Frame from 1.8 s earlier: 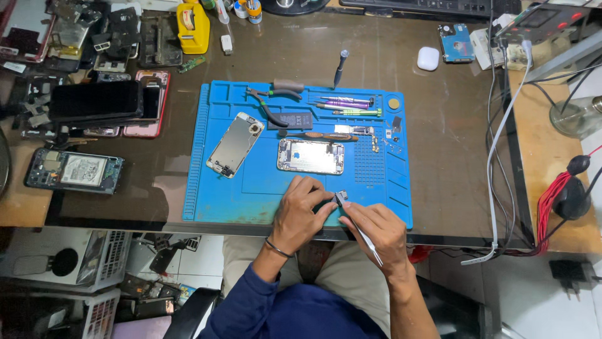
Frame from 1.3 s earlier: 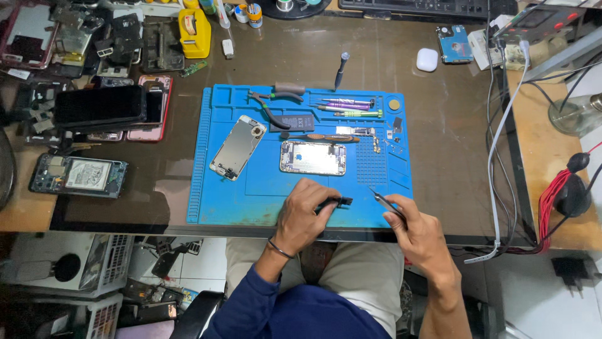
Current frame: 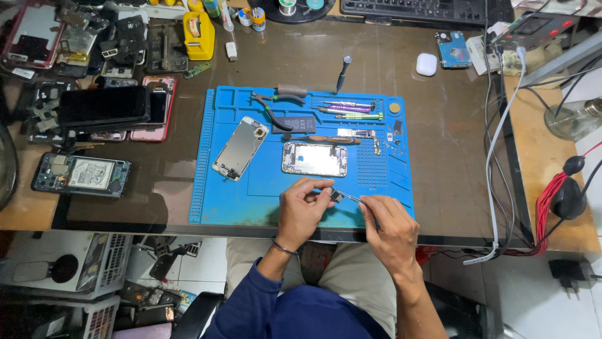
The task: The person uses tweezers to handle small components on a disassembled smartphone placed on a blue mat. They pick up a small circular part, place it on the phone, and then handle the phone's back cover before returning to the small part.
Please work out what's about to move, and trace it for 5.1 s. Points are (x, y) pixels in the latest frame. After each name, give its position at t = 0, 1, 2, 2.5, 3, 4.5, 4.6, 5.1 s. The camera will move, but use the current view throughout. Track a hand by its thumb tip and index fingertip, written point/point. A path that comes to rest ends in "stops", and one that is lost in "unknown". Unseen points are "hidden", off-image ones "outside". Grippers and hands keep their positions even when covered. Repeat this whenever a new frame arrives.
metal tweezers: (357, 201) (362, 201) (362, 202) (373, 195) (385, 198) stops
small black and silver phone module: (336, 196) (338, 197) (341, 198) (345, 201) hidden (295, 192) stops
small round coin-like metal part: (260, 133) (260, 133) (260, 133) (260, 133) (260, 133) (260, 133) (260, 133) (297, 160)
left hand: (329, 191)/(333, 180) (331, 193)/(335, 183) (332, 192)/(337, 183) (342, 197)/(342, 186) (342, 204)/(345, 193) (262, 136)/(253, 128) stops
right hand: (361, 203)/(359, 200) (367, 204)/(365, 202) (366, 204)/(363, 203) (377, 197)/(379, 192) (372, 194)/(372, 185) stops

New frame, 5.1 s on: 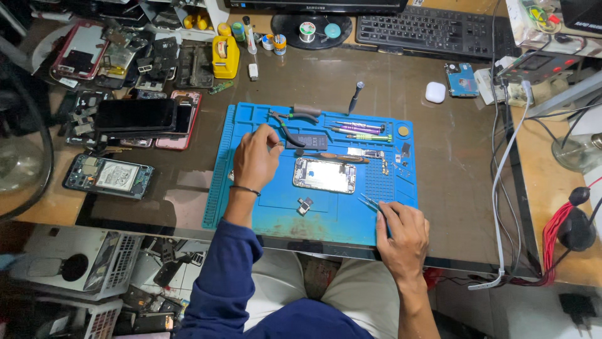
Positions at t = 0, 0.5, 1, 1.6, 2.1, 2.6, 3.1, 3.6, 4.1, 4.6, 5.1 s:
small round coin-like metal part: (311, 174) (351, 207) (353, 218) (355, 219) (355, 217) (360, 221) (357, 222) (361, 227) (360, 227) (358, 223) (358, 222)
left hand: (281, 148)/(272, 145) (347, 209)/(341, 193) (348, 216)/(341, 206) (347, 214)/(342, 205) (352, 218)/(347, 205) (356, 219)/(353, 206) (359, 223)/(356, 217) (362, 227)/(361, 222) (360, 227)/(359, 222) (358, 224)/(358, 219) (354, 221)/(360, 213)
right hand: (380, 215)/(380, 204) (363, 216)/(362, 202) (360, 219)/(358, 223) (361, 220)/(361, 225) (360, 222)/(361, 217) (363, 225)/(362, 220) (362, 224)/(361, 223) (364, 223)/(364, 226) (363, 225)/(363, 227) stops

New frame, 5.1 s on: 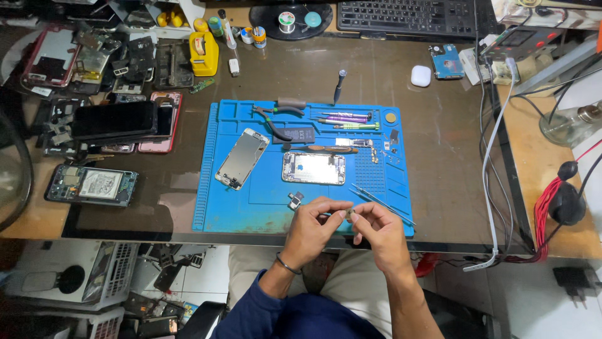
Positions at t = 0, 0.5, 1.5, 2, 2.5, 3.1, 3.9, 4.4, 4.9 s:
small round coin-like metal part: (349, 214) (347, 214) (347, 212) (344, 212) (343, 213) (341, 208) (325, 187) (313, 178) (303, 170)
left hand: (344, 213)/(350, 204) (343, 212)/(349, 204) (346, 214)/(339, 204) (341, 213)/(336, 201) (340, 216)/(334, 198) (338, 209)/(334, 202) (300, 192)/(306, 185) (296, 185)/(292, 156) (296, 186)/(290, 165)
right hand: (351, 215)/(352, 214) (352, 211)/(350, 214) (350, 210)/(350, 211) (347, 212)/(347, 211) (348, 216)/(347, 213) (343, 215)/(339, 207) (328, 190)/(329, 187) (321, 175)/(316, 174) (305, 173)/(307, 173)

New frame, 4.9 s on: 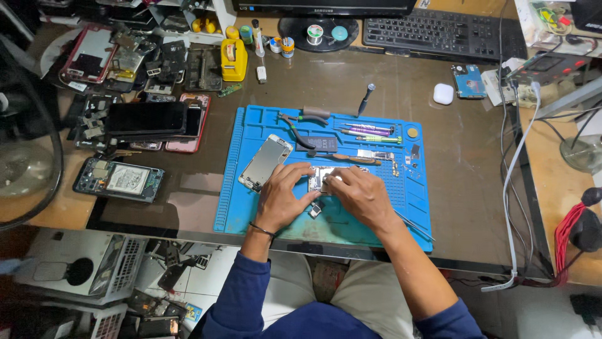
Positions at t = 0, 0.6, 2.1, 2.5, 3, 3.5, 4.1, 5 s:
right hand: (329, 182)/(331, 182) (329, 184)/(330, 186) (331, 189)/(329, 186) (339, 182)/(328, 181) stops

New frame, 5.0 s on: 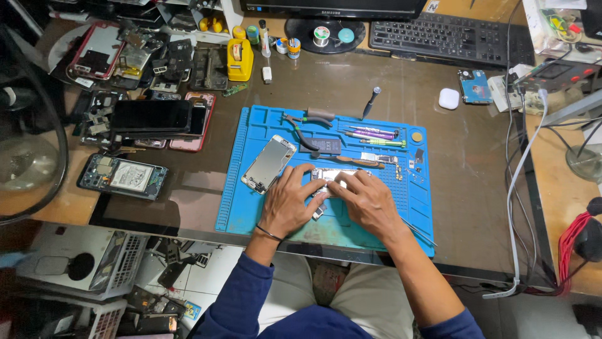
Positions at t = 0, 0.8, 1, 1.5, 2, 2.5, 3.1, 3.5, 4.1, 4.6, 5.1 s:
right hand: (346, 187)/(327, 182) (342, 187)/(326, 183) (340, 188)/(325, 183) (340, 189)/(327, 184) (341, 187)/(328, 182) (340, 187)/(329, 184) (341, 185)/(328, 181) (345, 182)/(332, 180) (345, 189)/(332, 190) (346, 188)/(334, 187) (342, 195)/(345, 198)

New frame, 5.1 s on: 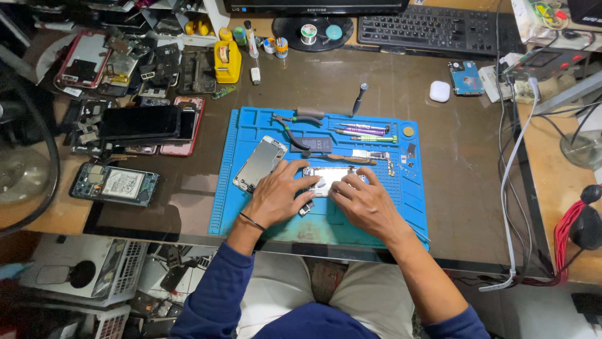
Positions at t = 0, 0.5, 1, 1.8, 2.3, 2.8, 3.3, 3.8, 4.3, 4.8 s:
gold phone back housing: (334, 182) (329, 185) (328, 184) (345, 196) (345, 199) (343, 202) (342, 207) stops
left hand: (313, 194)/(318, 180) (315, 206)/(316, 168) (329, 204)/(316, 163) (329, 173)/(331, 161) (332, 176)/(334, 162) (331, 180)/(332, 168) (330, 184)/(332, 172) (329, 186)/(331, 175) (330, 186)/(332, 178) (337, 202)/(336, 186)
right hand: (333, 194)/(336, 197) (328, 202)/(328, 198) (336, 195)/(324, 187) (348, 191)/(340, 182) (348, 193)/(340, 184) (343, 193)/(343, 184) (340, 197)/(349, 174) (342, 200)/(351, 174) (350, 199)/(358, 177) (350, 201)/(355, 183)

